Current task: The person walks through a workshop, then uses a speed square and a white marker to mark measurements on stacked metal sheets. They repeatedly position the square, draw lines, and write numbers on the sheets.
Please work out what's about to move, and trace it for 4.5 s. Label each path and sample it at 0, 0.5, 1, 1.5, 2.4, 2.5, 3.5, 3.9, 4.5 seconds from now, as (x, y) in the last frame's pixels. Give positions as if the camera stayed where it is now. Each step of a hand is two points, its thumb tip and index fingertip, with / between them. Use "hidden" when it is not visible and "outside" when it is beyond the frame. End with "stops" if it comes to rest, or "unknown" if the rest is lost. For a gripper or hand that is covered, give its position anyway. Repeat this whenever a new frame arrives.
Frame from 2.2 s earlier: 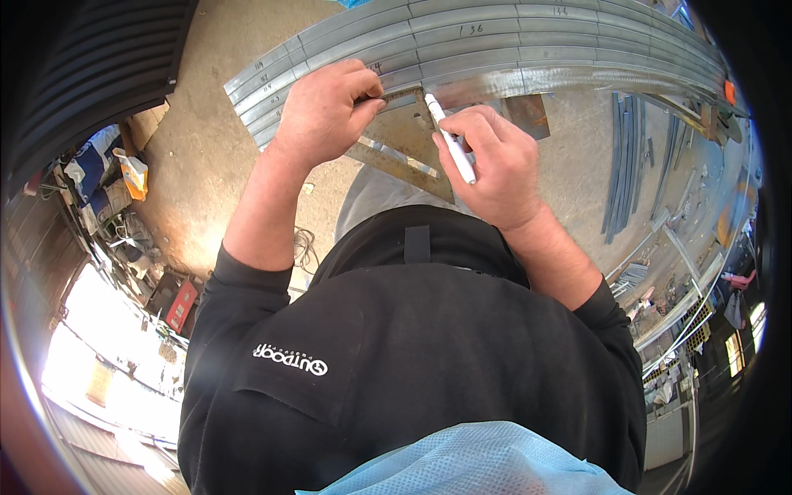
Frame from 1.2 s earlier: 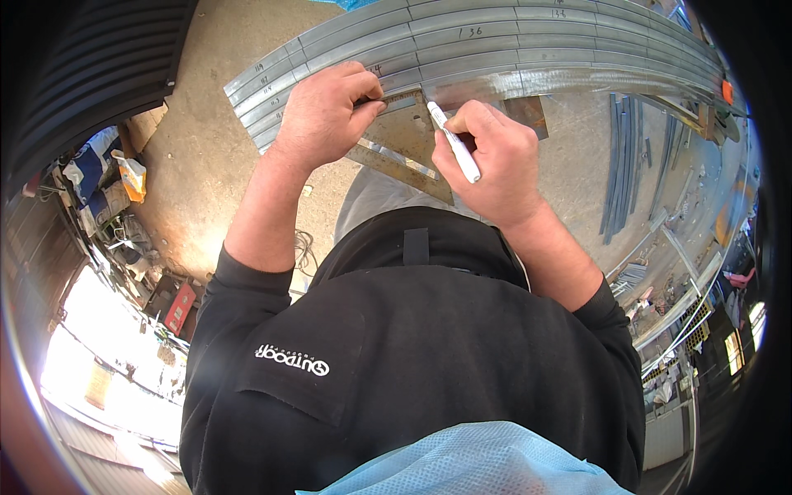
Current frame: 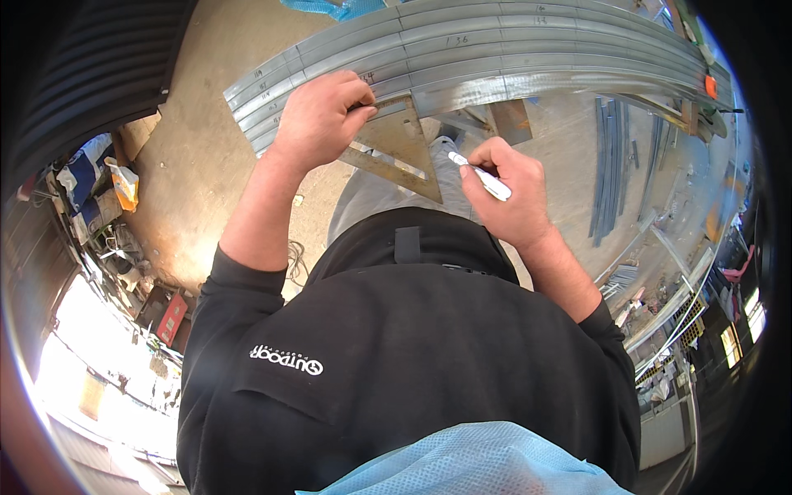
metal speed square: (396, 144) (304, 170) (301, 183) (323, 166) (334, 163) stops
white long-nib marker: (480, 177) (520, 189) (575, 194) (560, 185) (468, 163) (463, 162) (392, 146) (380, 151) (376, 152)
left hand: (367, 109)/(364, 103) (269, 149)/(268, 139) (267, 164)/(267, 152) (293, 134)/(294, 127) (302, 130)/(303, 123) stops
right hand: (465, 168)/(475, 167) (500, 185)/(500, 176) (563, 189)/(561, 192) (550, 170)/(545, 174) (438, 162)/(443, 161) (432, 161)/(438, 160) (367, 147)/(370, 132) (361, 150)/(361, 130) (362, 149)/(359, 132)

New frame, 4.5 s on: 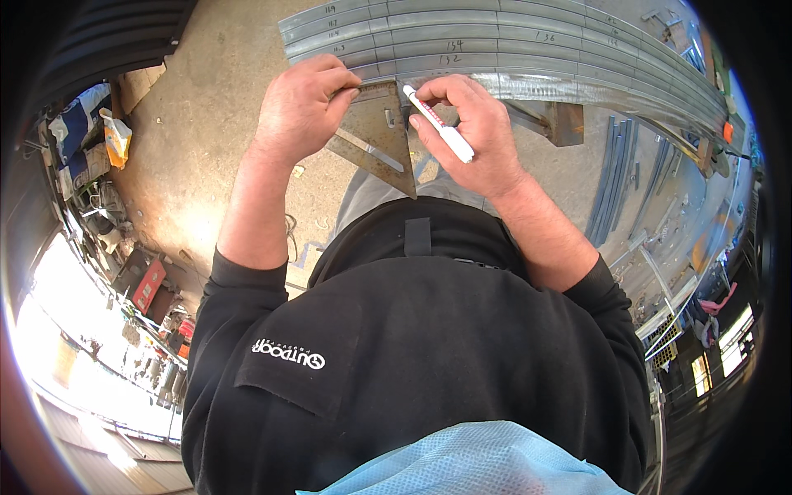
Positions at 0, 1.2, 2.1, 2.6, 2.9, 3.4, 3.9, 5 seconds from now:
metal speed square: (380, 131) (380, 131) (381, 132) (380, 132) (380, 132) (381, 132) (360, 141) (325, 194)
white long-nib marker: (439, 124) (429, 134) (433, 125) (436, 134) (446, 120) (436, 123) (486, 154) (492, 104)
left hand: (353, 90)/(354, 84) (354, 89)/(353, 84) (353, 89)/(354, 80) (356, 89)/(356, 82) (354, 89)/(355, 81) (356, 90)/(355, 82) (322, 97)/(328, 91) (287, 152)/(288, 145)
right hand: (422, 117)/(426, 98) (418, 125)/(421, 109) (419, 115)/(422, 101) (420, 125)/(427, 117) (424, 112)/(434, 105) (416, 116)/(426, 108) (459, 154)/(462, 147) (460, 98)/(459, 83)

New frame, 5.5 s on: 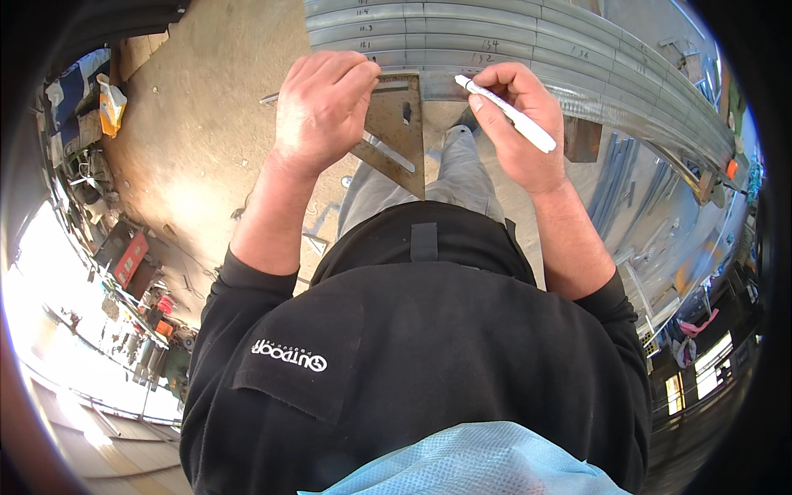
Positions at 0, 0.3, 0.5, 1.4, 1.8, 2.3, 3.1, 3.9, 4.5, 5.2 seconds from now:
metal speed square: (394, 129) (397, 125) (396, 125) (397, 125) (398, 125) (398, 125) (398, 125) (249, 143) (282, 193) (329, 187)
white long-nib marker: (505, 113) (498, 114) (491, 116) (473, 118) (466, 132) (467, 125) (470, 129) (548, 158) (616, 184) (669, 267)
left hand: (369, 79)/(374, 71) (372, 77)/(377, 69) (372, 76)/(378, 68) (372, 75)/(378, 67) (374, 75)/(377, 68) (374, 77)/(378, 70) (376, 76)/(377, 71) (246, 109)/(256, 99) (312, 148)/(322, 150) (366, 145)/(372, 148)
right hand: (474, 99)/(477, 85) (465, 102)/(467, 86) (461, 105)/(464, 90) (449, 106)/(452, 89) (445, 115)/(451, 102) (445, 109)/(454, 99) (447, 114)/(455, 108) (526, 147)/(522, 149) (608, 170)/(603, 173) (659, 266)/(665, 256)

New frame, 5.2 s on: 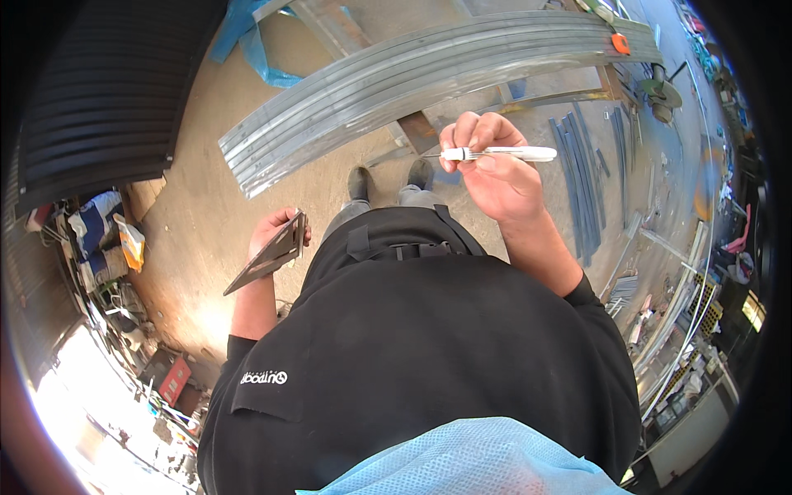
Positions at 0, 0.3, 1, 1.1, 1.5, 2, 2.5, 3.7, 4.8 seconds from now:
metal speed square: (273, 251) (289, 242) (317, 109) (316, 102) (334, 96) (354, 98) (493, 150) hidden hidden
white long-nib marker: (497, 153) (564, 140) (594, 173) (609, 186) (619, 217) (605, 227) (573, 250) (672, 278) (693, 197)
left hand: (291, 218)/(298, 220) (307, 208)/(315, 208) (295, 78)/(294, 77) (296, 73)/(294, 73) (314, 68)/(311, 67) (345, 65)/(340, 50) (588, 221)/(586, 211) (649, 218)/(649, 215) (689, 186)/(690, 182)
right hand: (484, 161)/(480, 150) (545, 141)/(544, 144) (586, 168)/(589, 161) (596, 180)/(602, 173) (609, 213)/(610, 197) (602, 233)/(579, 230) (571, 262)/(557, 274) (666, 277)/(674, 276) (691, 192)/(691, 189)

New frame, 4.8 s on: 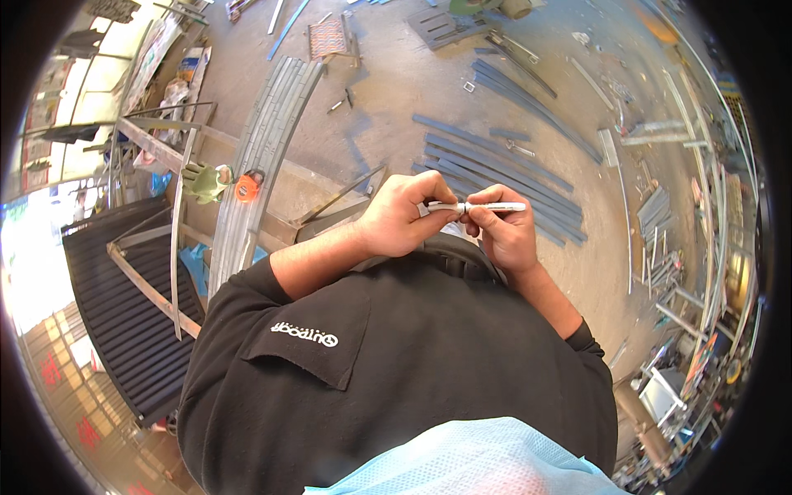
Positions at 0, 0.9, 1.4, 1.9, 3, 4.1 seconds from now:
white long-nib marker: (488, 207) (401, 49) (331, 32) (327, 20) (332, 19) (359, 22)
left hand: (448, 215)/(445, 205) (398, 50)/(392, 48) (325, 33)/(326, 38) (323, 29)/(323, 37) (336, 12)/(335, 24) (361, 20)/(356, 25)
right hand: (471, 208)/(469, 201) (406, 47)/(409, 56) (334, 26)/(342, 32) (328, 8)/(335, 11) outside (345, 27)/(344, 27)

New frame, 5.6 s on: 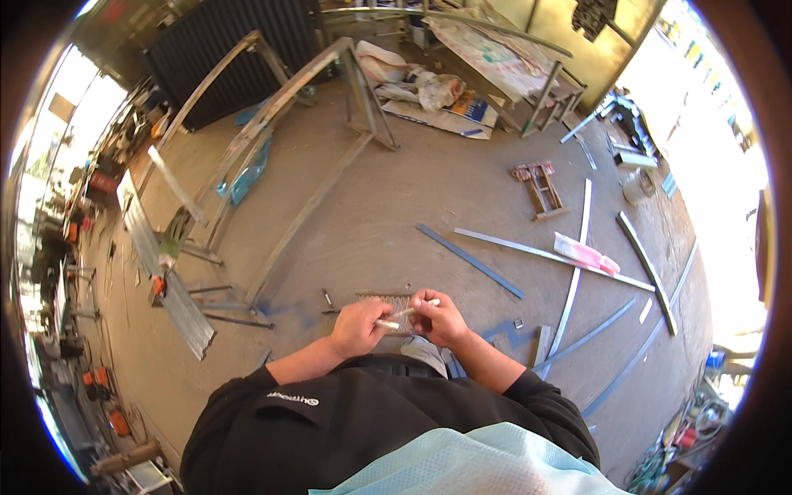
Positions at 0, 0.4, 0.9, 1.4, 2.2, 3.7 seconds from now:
white long-nib marker: (386, 324) (300, 335) (173, 365) (217, 398) (225, 402) (217, 390)
short white marker: (417, 307) (382, 294) (369, 263) (307, 284) (263, 297) (300, 305)
left hand: (389, 324)/(388, 316) (312, 339)/(311, 340) (182, 354)/(193, 365) (225, 391)/(232, 397) (229, 398)/(234, 398) (222, 387)/(226, 388)
right hand: (412, 299)/(412, 307) (321, 313)/(331, 322) (233, 312)/(246, 328) (204, 323)/(214, 339) (209, 326)/(211, 321) (224, 324)/(227, 324)

